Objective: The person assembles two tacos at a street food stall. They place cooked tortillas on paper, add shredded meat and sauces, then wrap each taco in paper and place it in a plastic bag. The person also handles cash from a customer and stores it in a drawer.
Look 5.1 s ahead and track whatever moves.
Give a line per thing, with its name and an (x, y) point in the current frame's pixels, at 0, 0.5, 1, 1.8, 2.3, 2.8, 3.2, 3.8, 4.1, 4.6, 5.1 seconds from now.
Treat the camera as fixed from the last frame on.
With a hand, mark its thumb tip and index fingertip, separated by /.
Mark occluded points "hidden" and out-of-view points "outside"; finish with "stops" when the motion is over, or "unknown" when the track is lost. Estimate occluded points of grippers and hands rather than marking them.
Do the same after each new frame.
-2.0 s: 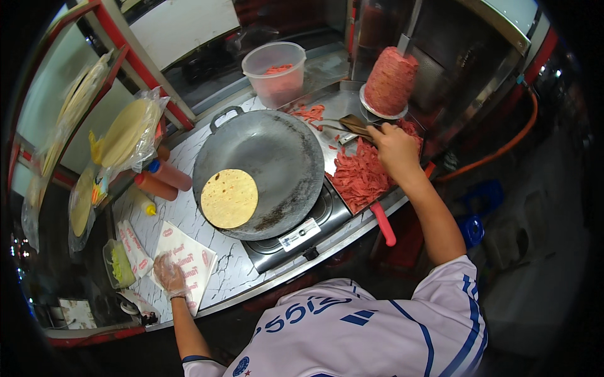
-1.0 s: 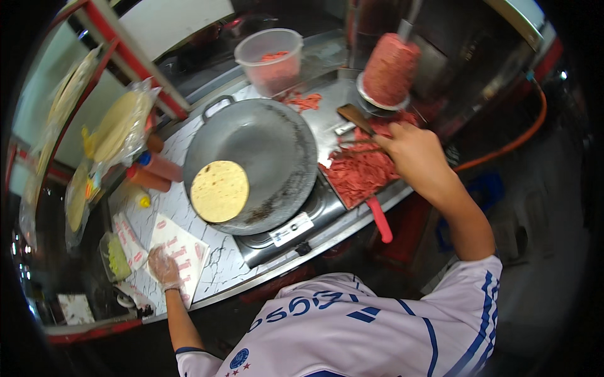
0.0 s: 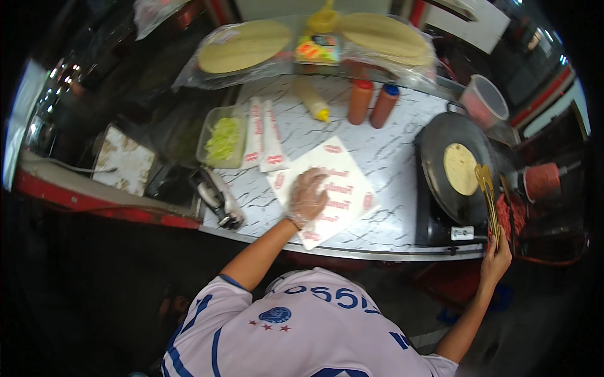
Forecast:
gold metal tongs: (490, 205) (479, 212) (483, 209) (498, 205) (492, 231) (421, 193) (472, 265) (463, 257) (471, 260) (418, 250) (380, 256)
small toasted tortilla: (462, 169) (459, 173) (461, 173) (464, 172) (465, 172) (362, 165) (324, 206) stops
pinch of shredded lettuce: hidden hidden hidden hidden hidden hidden hidden hidden (211, 126) (261, 138) (330, 216)
left hand: (324, 193)/(325, 177) (279, 175)/(283, 148) (323, 181)/(323, 163) (311, 171)/(291, 150) (319, 181)/(312, 165) (305, 169)/(317, 170) (295, 171)/(294, 166) (208, 135)/(211, 128) (205, 128)/(206, 122) (246, 141)/(248, 138) (308, 215)/(316, 203)
right hand: (495, 237)/(501, 226) (486, 246)/(491, 235) (493, 242)/(497, 229) (503, 240)/(509, 226) (504, 262)/(508, 247) (443, 233)/(450, 214) (454, 268)/(464, 265) (453, 253)/(463, 252) (452, 259)/(461, 258) (390, 275)/(406, 268) (391, 282)/(401, 262)

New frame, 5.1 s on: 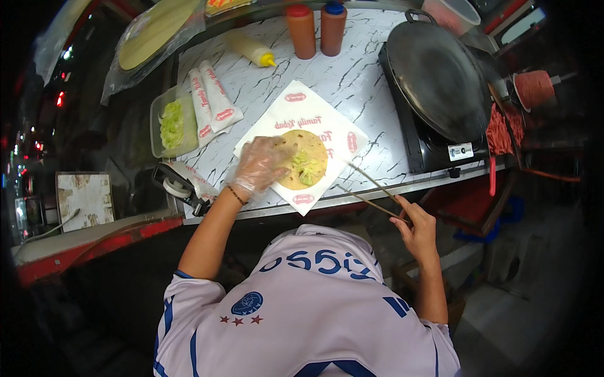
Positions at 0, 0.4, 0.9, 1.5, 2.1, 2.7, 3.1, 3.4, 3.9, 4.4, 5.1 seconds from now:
gold metal tongs: (375, 195) (354, 181) (357, 172) (360, 166) (363, 172) (359, 183) (378, 171) (499, 114) (471, 76) (446, 58) (488, 75)
pinch of shredded lettuce: hidden hidden hidden (164, 119) (153, 114) (279, 153) (283, 158) stops
portion of shredded red meat: hidden hidden hidden hidden hidden hidden hidden hidden (467, 58) (467, 57) (484, 55)
left hand: (284, 171)/(288, 155) (281, 168)/(280, 157) (167, 125)/(172, 115) (166, 123)/(166, 116) (149, 119)/(146, 116) (273, 156)/(274, 145) (258, 153)/(259, 151) (255, 142)/(253, 137) (292, 134)/(290, 122) (292, 140)/(289, 126) (233, 167)/(228, 155)
right hand: (394, 220)/(399, 197) (385, 206)/(385, 184) (380, 201)/(383, 175) (383, 200)/(388, 174) (392, 202)/(397, 176) (390, 204)/(391, 185) (406, 205)/(415, 177) (508, 154)/(518, 140) (489, 102)/(489, 96) (469, 76)/(467, 83) (518, 105)/(510, 99)

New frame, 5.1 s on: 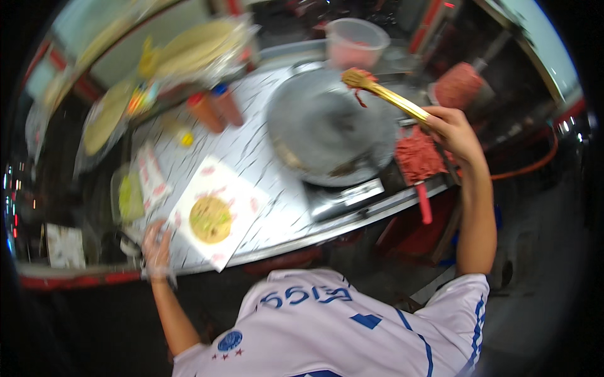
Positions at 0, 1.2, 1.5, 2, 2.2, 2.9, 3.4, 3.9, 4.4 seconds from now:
gold metal tongs: (392, 99) (191, 233) (190, 224) (153, 76) (142, 69) (143, 80) stops
blue-capped sauce bottle: (227, 105) (227, 105) (227, 105) (227, 105) (227, 105) (217, 167) (192, 194) (239, 151) (263, 100)
portion of shredded red meat: (360, 83) (211, 225) (220, 225) (207, 225) stops
left hand: (167, 232)/(164, 223) (219, 240)/(212, 207) (226, 239)/(223, 209) (199, 246)/(193, 226) (185, 273)/(181, 255) (218, 328)/(218, 327) (203, 296)/(202, 294) (211, 315)/(209, 313) (221, 321)/(221, 322)
right hand: (425, 118)/(416, 116) (257, 236)/(241, 217) (276, 229)/(252, 202) (230, 80)/(242, 60) (206, 70)/(209, 48) (223, 189)/(240, 154) (176, 207)/(186, 182) (238, 133)/(250, 130) (267, 108)/(260, 108)

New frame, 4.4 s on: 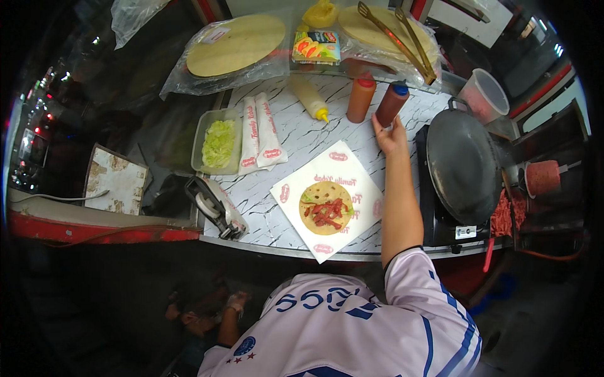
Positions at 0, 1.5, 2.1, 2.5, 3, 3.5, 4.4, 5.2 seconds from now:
red-capped orange sauce bottle: (361, 98) (400, 197) (384, 189) (381, 186) (402, 157) (356, 94) stops
yellow-capped mayonnaise bottle: (309, 98) (309, 98) (309, 98) (309, 98) (309, 98) (309, 98) (392, 143) (395, 185)
left hand: (248, 296)/(245, 297) (237, 273)/(237, 273) (238, 273)/(238, 274) (237, 276)/(238, 277) (238, 268)/(238, 266) (231, 280)/(229, 282) (239, 290)/(239, 289) (240, 286)/(238, 285)
right hand: (397, 116)/(388, 112) (392, 201)/(412, 181) (366, 198)/(385, 171) (364, 192)/(384, 167) (387, 164)/(408, 136) (368, 94)/(355, 91) (366, 177)/(374, 153) (361, 200)/(373, 181)

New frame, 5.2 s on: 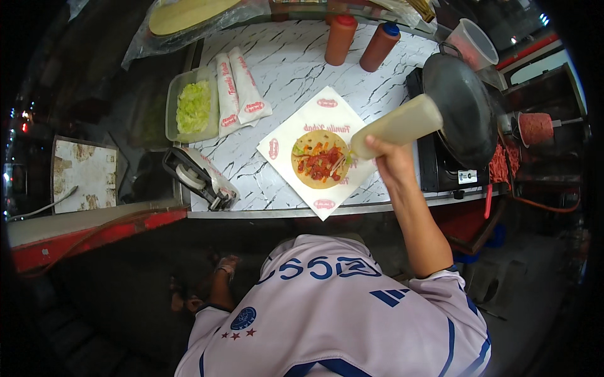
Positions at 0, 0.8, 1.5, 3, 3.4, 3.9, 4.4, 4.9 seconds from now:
yellow-capped mayonnaise bottle: (396, 127) (370, 109) (388, 120) (286, 48) (281, 54) (302, 86) (423, 216) (391, 132)
left hand: (238, 259)/(236, 258) (244, 266)/(247, 264) (248, 257)/(248, 255) (280, 161)/(286, 163) (284, 166)/(287, 165) (283, 171)/(292, 165) (283, 167)/(290, 165) (291, 168)/(300, 166)
right hand: (361, 146)/(371, 126) (334, 133)/(338, 109) (356, 146)/(360, 117) (392, 175)/(391, 168) (283, 92)/(274, 68) (301, 110)/(308, 77) (415, 222)/(435, 206) (373, 148)/(385, 122)

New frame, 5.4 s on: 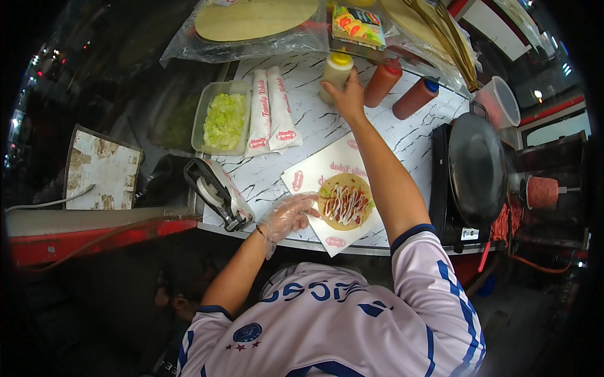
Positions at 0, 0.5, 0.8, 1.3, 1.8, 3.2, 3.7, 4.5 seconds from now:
small toasted tortilla: (344, 202) (344, 202) (349, 202) (350, 202) (355, 196) (356, 207) (350, 223) (337, 224)
portion of shredded red meat: (344, 205) (344, 205) (344, 205) (344, 205) (360, 200) hidden hidden hidden
left hand: (310, 201)/(317, 199) (312, 202)/(316, 200) (317, 205)/(319, 197) (320, 201)/(322, 195) (328, 199)/(334, 191) (337, 203)/(346, 192) (329, 217)/(337, 209) (315, 227)/(324, 222)
right hand: (322, 84)/(342, 66) (380, 165)/(388, 154) (388, 202)/(397, 192) (386, 207)/(396, 192) (364, 159)/(374, 146) (372, 158)/(379, 146) (319, 261)/(320, 252) (338, 234)/(342, 230)

